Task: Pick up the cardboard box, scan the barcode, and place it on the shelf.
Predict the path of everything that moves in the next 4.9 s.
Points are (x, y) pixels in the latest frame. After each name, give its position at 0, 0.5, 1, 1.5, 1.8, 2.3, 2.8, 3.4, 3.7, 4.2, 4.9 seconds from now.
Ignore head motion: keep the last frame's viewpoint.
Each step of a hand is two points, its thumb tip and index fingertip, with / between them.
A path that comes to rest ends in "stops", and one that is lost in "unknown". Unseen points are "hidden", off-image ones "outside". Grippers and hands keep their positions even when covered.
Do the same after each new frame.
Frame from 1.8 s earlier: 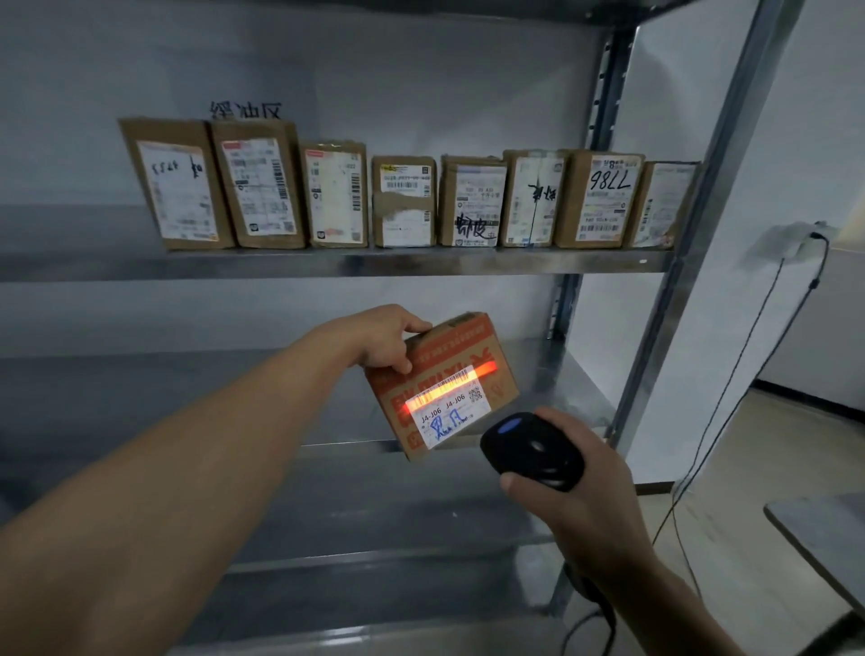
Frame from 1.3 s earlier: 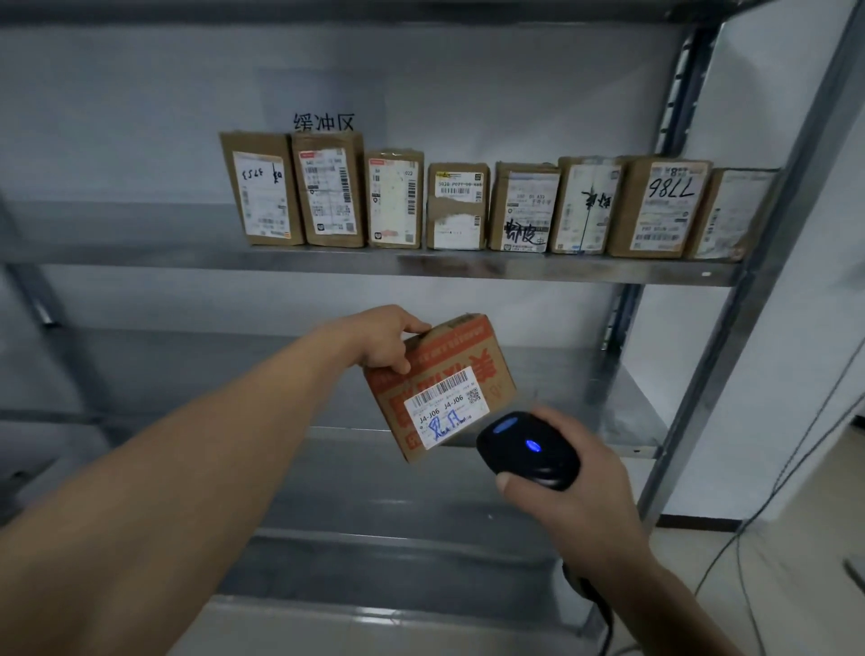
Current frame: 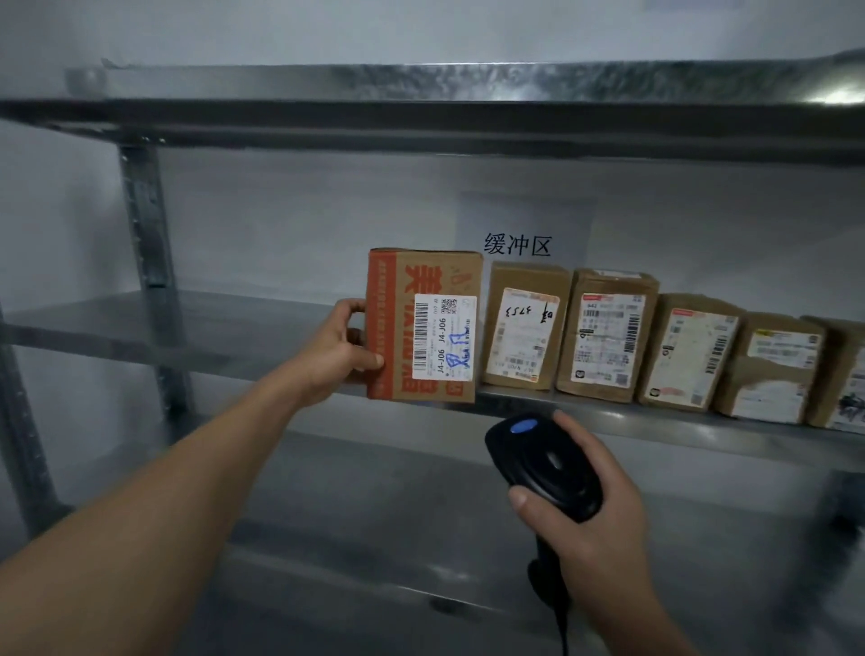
black handheld barcode scanner: (545, 468) (518, 441) (507, 449) (568, 504) (824, 633) hidden hidden hidden hidden hidden hidden
cardboard box with red print: (423, 326) (435, 317) (442, 318) (438, 317) (438, 317) hidden hidden hidden hidden hidden hidden
left hand: (378, 362)/(378, 312) (399, 345)/(398, 295) (400, 347)/(393, 293) (397, 369)/(385, 332) (569, 471)/(554, 422) outside outside unknown
right hand: (512, 507)/(546, 416) (485, 470)/(521, 407) (476, 478)/(510, 414) (532, 536)/(570, 462) outside/(823, 564) unknown

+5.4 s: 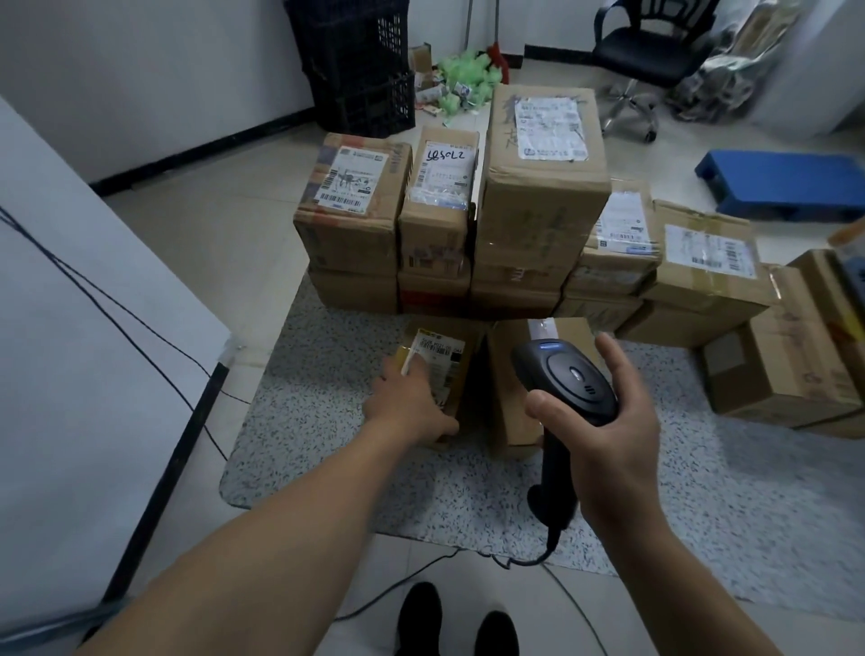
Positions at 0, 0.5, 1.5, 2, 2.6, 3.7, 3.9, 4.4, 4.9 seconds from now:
black handheld barcode scanner: (565, 383) (542, 391) (537, 519) outside hidden hidden hidden hidden hidden
cardboard box with yellow tape: (435, 371) (395, 394) (347, 438) outside outside outside hidden hidden hidden
left hand: (456, 427)/(416, 359) (385, 422)/(376, 363) (354, 505)/(270, 398) outside outside unknown
right hand: (528, 405)/(594, 328) (503, 417)/(564, 328) (497, 573)/(525, 447) unknown

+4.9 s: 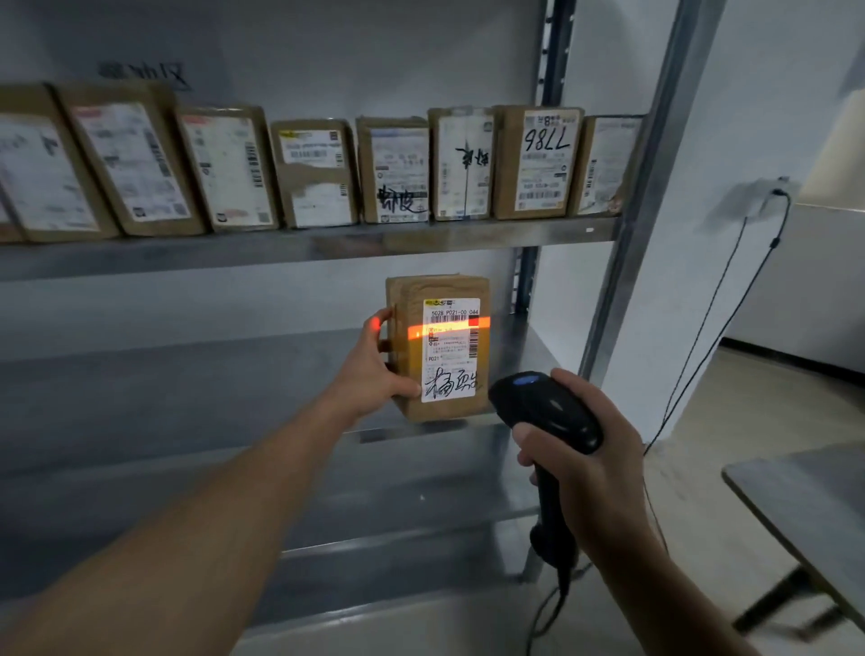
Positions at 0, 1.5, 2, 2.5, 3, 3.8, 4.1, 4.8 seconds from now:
black handheld barcode scanner: (546, 413) outside outside outside outside outside outside (168, 492)
cardboard box with yellow tape: (439, 348) outside outside outside outside outside outside hidden
left hand: (425, 394)/(394, 312) outside outside outside outside outside outside (263, 380)/(289, 337)
right hand: (515, 443)/(523, 381) outside outside outside outside outside outside (97, 520)/(229, 421)

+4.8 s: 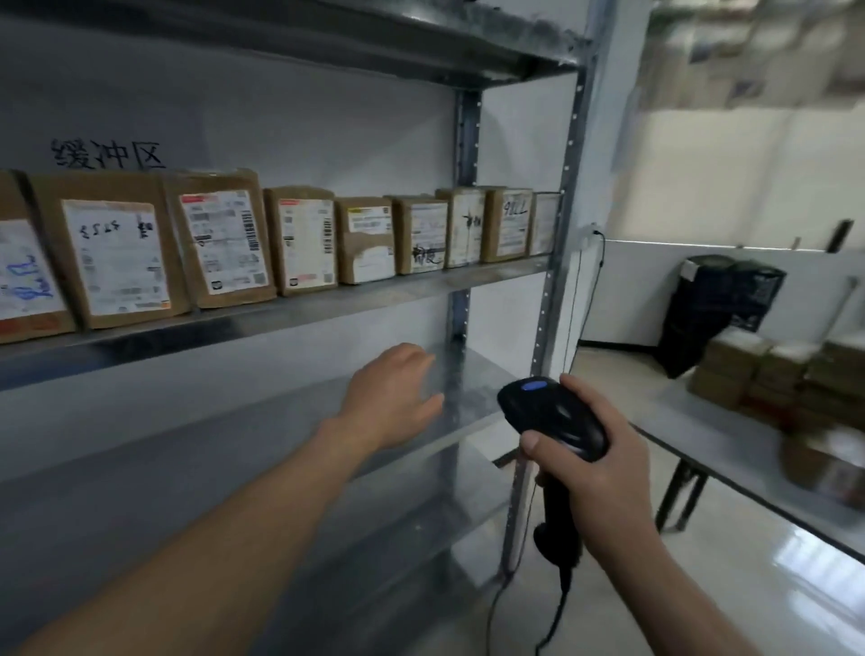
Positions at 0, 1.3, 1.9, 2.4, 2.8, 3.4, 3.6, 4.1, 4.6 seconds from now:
black handheld barcode scanner: (553, 419) outside outside outside outside outside outside outside outside
cardboard box with white tape: (824, 465) (824, 465) (824, 465) (824, 465) (838, 467) (792, 441) (761, 433) (756, 434) (771, 438)
left hand: (443, 390)/(427, 361) (774, 387)/(769, 363) outside/(863, 379) outside outside/(854, 432) (823, 409)/(800, 404) (781, 408)/(768, 391) (791, 423)/(757, 397) (794, 422)/(761, 401)
right hand: (524, 447)/(553, 379) outside outside outside outside outside outside outside outside

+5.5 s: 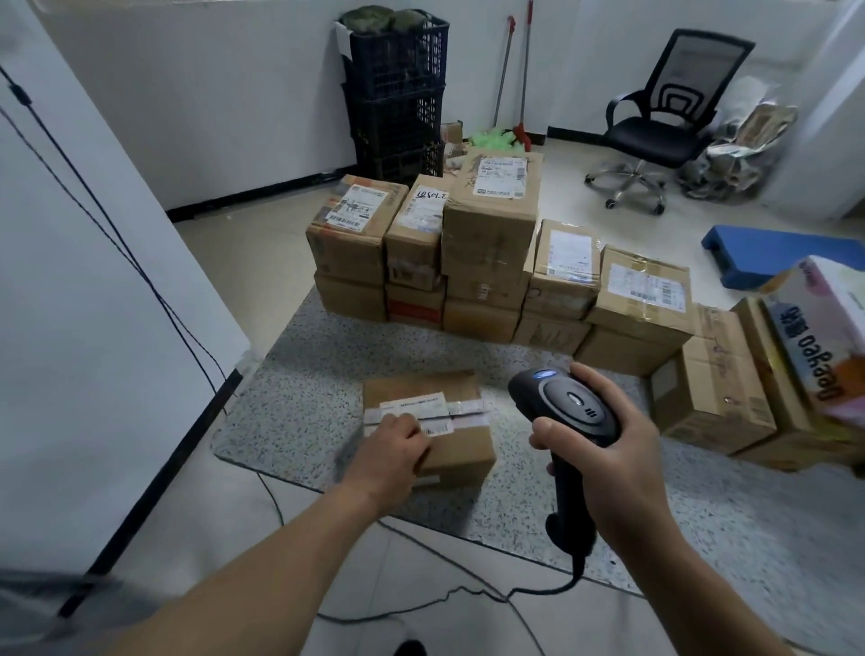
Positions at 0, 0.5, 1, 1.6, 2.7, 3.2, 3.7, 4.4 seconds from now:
black handheld barcode scanner: (564, 408) (569, 424) (576, 441) (599, 483) outside hidden hidden hidden
cardboard box with white tape: (427, 429) (430, 433) (469, 448) (461, 454) (144, 559) outside outside outside
left hand: (425, 464)/(427, 440) (399, 473)/(412, 372) (449, 469)/(442, 411) (435, 461)/(446, 393) (33, 590)/(66, 427) outside outside unknown
right hand: (535, 437)/(564, 364) (547, 446)/(576, 382) (547, 470)/(576, 399) (565, 517)/(598, 431) outside unknown

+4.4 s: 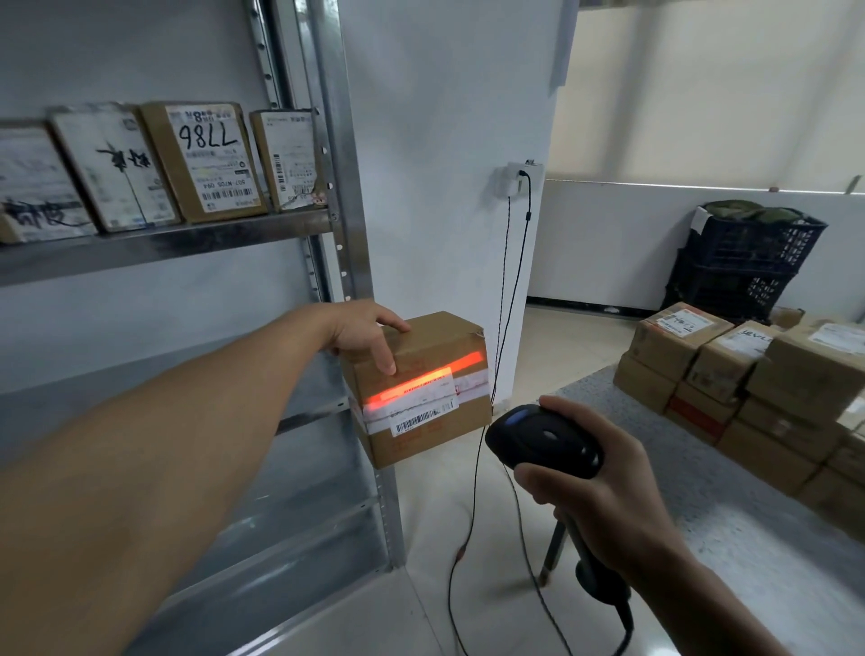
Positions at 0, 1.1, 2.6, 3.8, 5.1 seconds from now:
black handheld barcode scanner: (545, 442) (530, 455) (353, 399) (518, 419) outside
cardboard box with white tape: (419, 388) (386, 398) (281, 348) (302, 348) hidden
left hand: (389, 369)/(412, 329) (357, 389)/(364, 338) (276, 397)/(256, 346) (366, 423)/(352, 405) outside/(822, 344)
right hand: (518, 492)/(529, 407) (508, 505)/(515, 408) (328, 424)/(356, 375) (491, 448)/(518, 387) outside

